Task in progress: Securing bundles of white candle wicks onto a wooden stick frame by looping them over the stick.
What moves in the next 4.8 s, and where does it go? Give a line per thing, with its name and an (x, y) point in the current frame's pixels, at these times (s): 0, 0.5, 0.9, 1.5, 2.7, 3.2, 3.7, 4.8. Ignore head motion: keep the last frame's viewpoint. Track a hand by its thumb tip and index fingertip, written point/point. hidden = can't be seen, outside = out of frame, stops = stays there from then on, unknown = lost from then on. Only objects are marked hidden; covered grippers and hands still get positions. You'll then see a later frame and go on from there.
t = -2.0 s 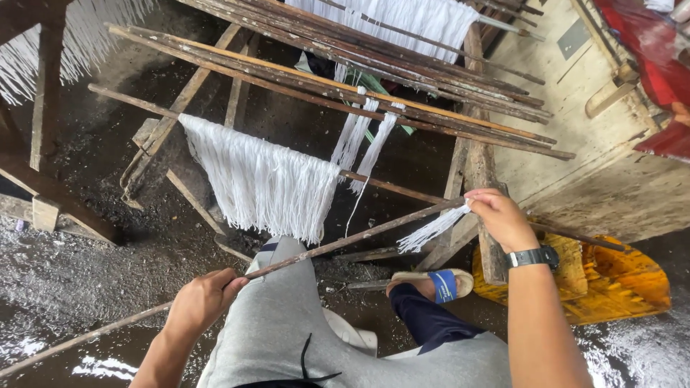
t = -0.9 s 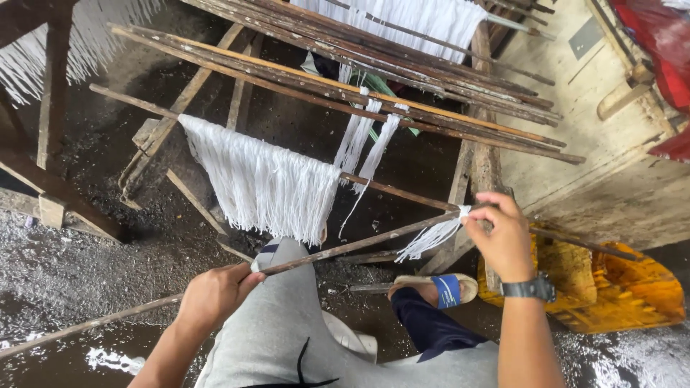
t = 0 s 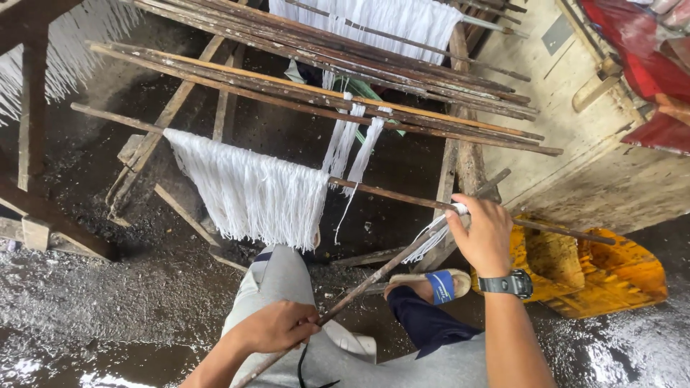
long brown wooden stick: (350, 296) (351, 287) (373, 292) (402, 280) hidden (468, 310) (531, 275) (319, 132)
small bundle of white wicks: (433, 235) (437, 237) (426, 244) (453, 242) hidden hidden (582, 246) (352, 151)
left hand: (319, 326)/(314, 331) (319, 307)/(324, 325) (337, 321)/(338, 335) (350, 184)/(345, 174) (354, 203)/(351, 184) (320, 316)/(315, 315) (315, 272)/(320, 260) (264, 123)/(263, 115)
right hand: (452, 214)/(455, 197) (454, 216)/(500, 185) (459, 218)/(455, 205) (486, 212)/(488, 200) unknown

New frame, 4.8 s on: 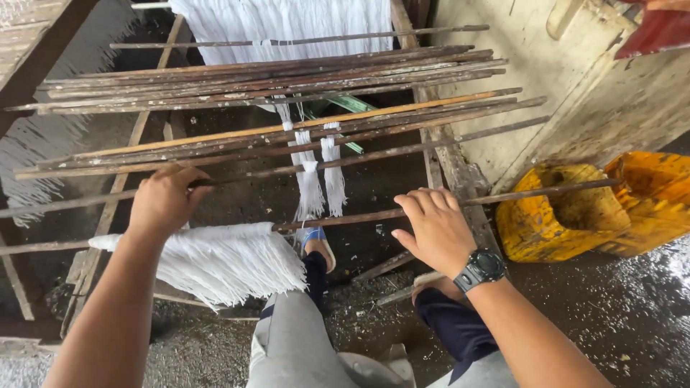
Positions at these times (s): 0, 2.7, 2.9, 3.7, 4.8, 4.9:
right hand: (398, 231)/(399, 198) (380, 312)/(377, 299) (373, 321)/(373, 306) (356, 335)/(354, 311) (349, 352)/(346, 325) (350, 354)/(349, 326)

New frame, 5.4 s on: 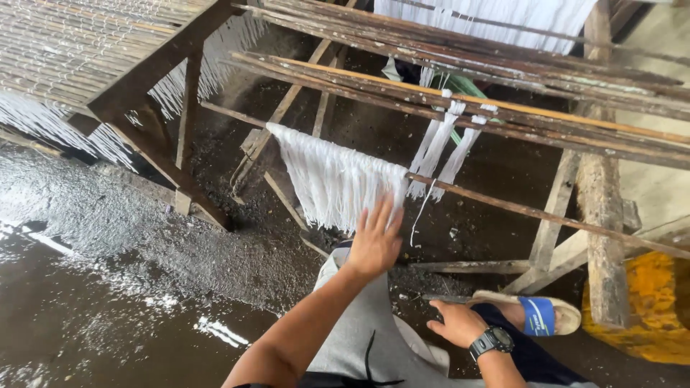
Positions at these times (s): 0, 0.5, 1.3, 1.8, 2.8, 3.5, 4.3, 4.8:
small bundle of white wicks: hidden hidden (426, 220) (433, 215) (431, 202) (505, 239) (510, 247) (515, 229)
left hand: (400, 243)/(398, 213) (374, 166)/(370, 158) (375, 160)/(371, 149) (390, 197)/(397, 188) (422, 189)/(420, 186) (416, 156)/(427, 163) (524, 226)/(509, 206) (507, 205)/(510, 210)
right hand: (429, 324)/(432, 303) (435, 241)/(433, 236) (430, 186)/(433, 186) (435, 195)/(433, 196) (423, 211)/(423, 214) (505, 227)/(496, 224) (508, 241)/(512, 231) (516, 219)/(517, 212)

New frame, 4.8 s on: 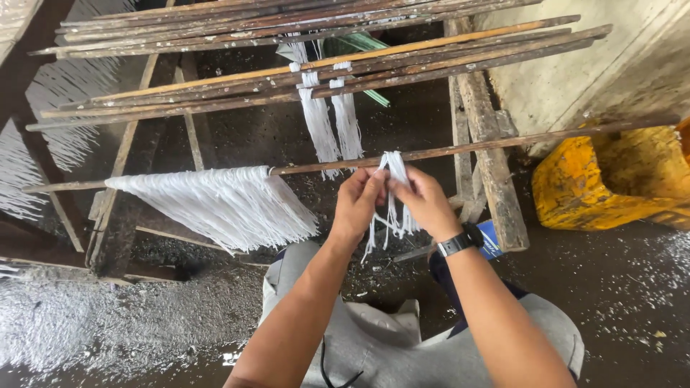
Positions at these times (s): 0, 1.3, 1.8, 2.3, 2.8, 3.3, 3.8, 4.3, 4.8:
small bundle of white wicks: (396, 194) (390, 219) (391, 217) (400, 207) (392, 222) (390, 224) (394, 220) (398, 224) (394, 225)
left hand: (378, 174)/(385, 177) (344, 244)/(348, 234) (365, 213)/(363, 213) (342, 207)/(344, 211) (374, 249)/(374, 252) (376, 276)/(365, 279) (368, 281)/(358, 287) (377, 229)/(373, 232) (368, 244)/(368, 245)
right hand: (391, 184)/(393, 176) (365, 222)/(363, 214) (371, 222)/(371, 221) (383, 210)/(378, 208) (373, 223)/(363, 212) (371, 217)/(361, 221) (371, 217)/(363, 220) (376, 218)/(372, 218) (372, 223)/(363, 218)

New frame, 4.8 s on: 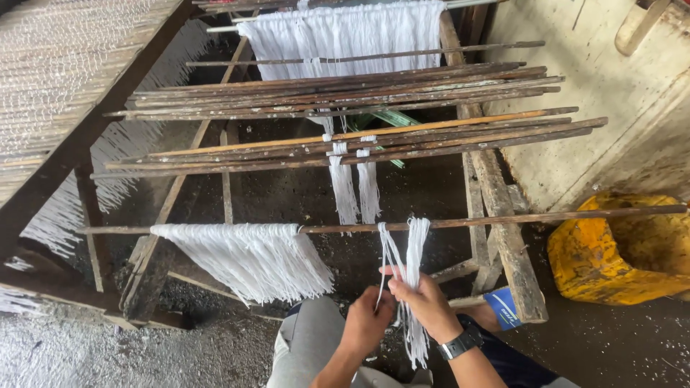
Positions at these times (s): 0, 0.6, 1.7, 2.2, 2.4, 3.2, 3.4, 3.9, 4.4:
small bundle of white wicks: (413, 286) (416, 287) (421, 289) (417, 299) (418, 296) (414, 292) (415, 291) (415, 285) (411, 281)
left hand: (387, 303)/(386, 304) (355, 283)/(361, 275) (378, 274)/(378, 272) (383, 285)/(382, 282) (393, 293)/(392, 293) (386, 258)/(387, 254) (377, 256)/(382, 252) (381, 278)/(379, 272) (405, 367)/(400, 361)
right hand: (393, 283)/(384, 276) (396, 279)/(384, 276) (399, 277)/(392, 274) (401, 279)/(397, 277) (399, 277)/(395, 279) (399, 274)/(396, 273) (409, 270)/(399, 266) (403, 276)/(393, 263) (386, 287)/(387, 279)

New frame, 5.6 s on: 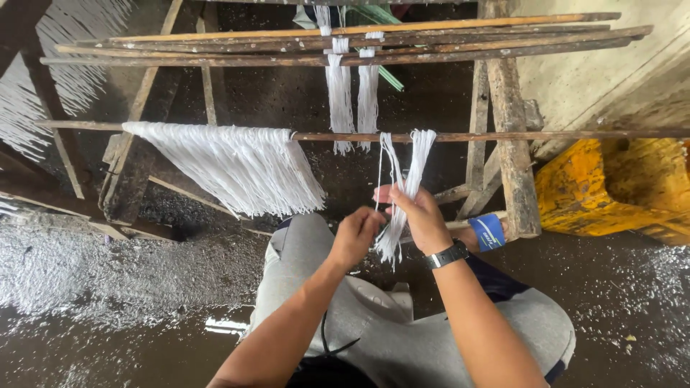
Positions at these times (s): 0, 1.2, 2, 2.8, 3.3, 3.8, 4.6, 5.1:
left hand: (374, 214)/(382, 220) (380, 189)/(383, 196) (367, 245)/(365, 250) (396, 178)/(393, 177) (336, 153)/(343, 155) (370, 243)/(364, 247) (391, 199)/(389, 199) (380, 199)/(380, 197)
right hand: (390, 190)/(388, 190) (397, 190)/(397, 189) (411, 182)/(411, 185) (404, 183)/(401, 186) (400, 190)/(402, 181) (406, 186)/(407, 183) (396, 190)/(396, 188) (394, 191)/(396, 188)

